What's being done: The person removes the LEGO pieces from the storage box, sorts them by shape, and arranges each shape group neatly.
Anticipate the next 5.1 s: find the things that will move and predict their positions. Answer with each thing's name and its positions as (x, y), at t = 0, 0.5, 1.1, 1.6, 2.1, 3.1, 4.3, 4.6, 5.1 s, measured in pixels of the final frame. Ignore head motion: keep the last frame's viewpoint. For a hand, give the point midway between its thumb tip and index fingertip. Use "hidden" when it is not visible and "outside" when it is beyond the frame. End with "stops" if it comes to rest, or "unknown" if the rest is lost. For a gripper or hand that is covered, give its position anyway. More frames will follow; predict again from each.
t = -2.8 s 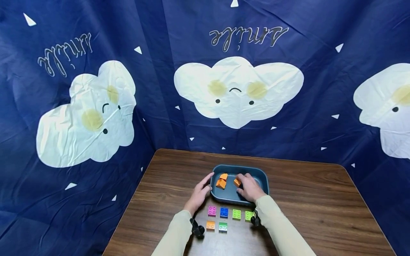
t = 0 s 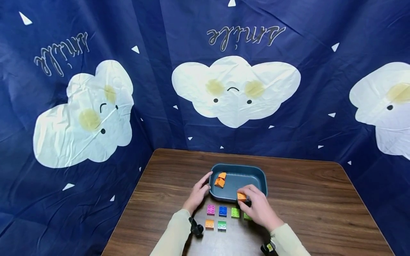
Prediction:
orange square LEGO brick: (242, 197) (242, 210) (237, 226) stops
right hand: (232, 199) (234, 213) (229, 227) (228, 230) (229, 229) (230, 228) (231, 229) (232, 229) (233, 223)

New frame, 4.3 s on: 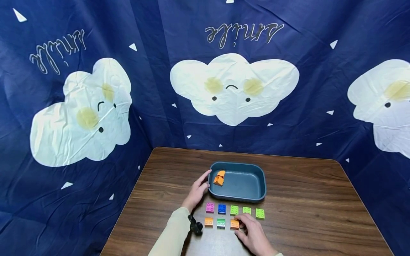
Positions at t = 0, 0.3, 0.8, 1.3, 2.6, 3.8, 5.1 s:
right hand: (230, 227) (230, 227) (232, 221) (237, 195) (215, 182) (214, 189) (219, 185)

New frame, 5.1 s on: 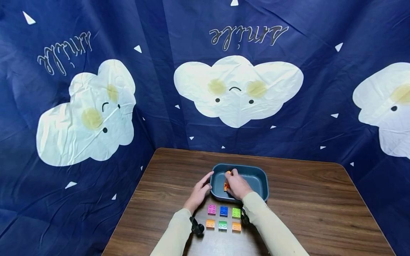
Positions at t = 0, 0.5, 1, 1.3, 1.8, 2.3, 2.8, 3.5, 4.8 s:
orange square LEGO brick: (227, 187) (227, 187) (228, 186) (230, 185) (233, 184) (235, 186) (240, 184) (247, 186) (251, 225)
right hand: (221, 187) (220, 190) (220, 182) (222, 184) (225, 185) (226, 185) (231, 186) (237, 188) (243, 228)

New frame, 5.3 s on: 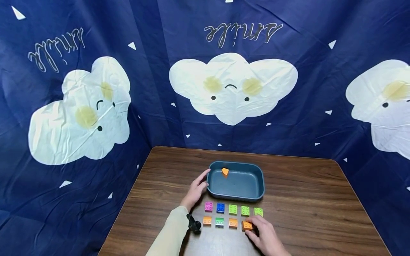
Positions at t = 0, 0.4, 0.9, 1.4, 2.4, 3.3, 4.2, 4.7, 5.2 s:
right hand: (239, 228) (239, 228) (239, 228) (239, 228) (250, 207) (236, 180) (223, 176) (220, 176) (216, 176)

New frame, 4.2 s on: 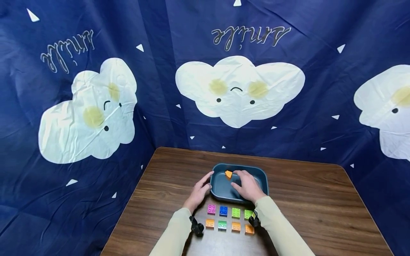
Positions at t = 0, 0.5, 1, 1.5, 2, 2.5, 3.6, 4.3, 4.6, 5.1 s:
orange square LEGO brick: (229, 174) (228, 174) (227, 176) (229, 177) (231, 181) (234, 182) (241, 181) (244, 182) (245, 183) (246, 185)
right hand: (227, 179) (223, 178) (220, 178) (221, 180) (224, 183) (226, 184) (231, 183) (232, 183) (234, 183) (237, 184)

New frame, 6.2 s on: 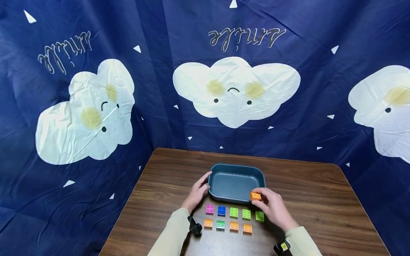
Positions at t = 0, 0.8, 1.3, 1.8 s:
orange square LEGO brick: (256, 196) (264, 225) (263, 231) (262, 230)
right hand: (247, 198) (257, 227) (255, 233) (255, 233)

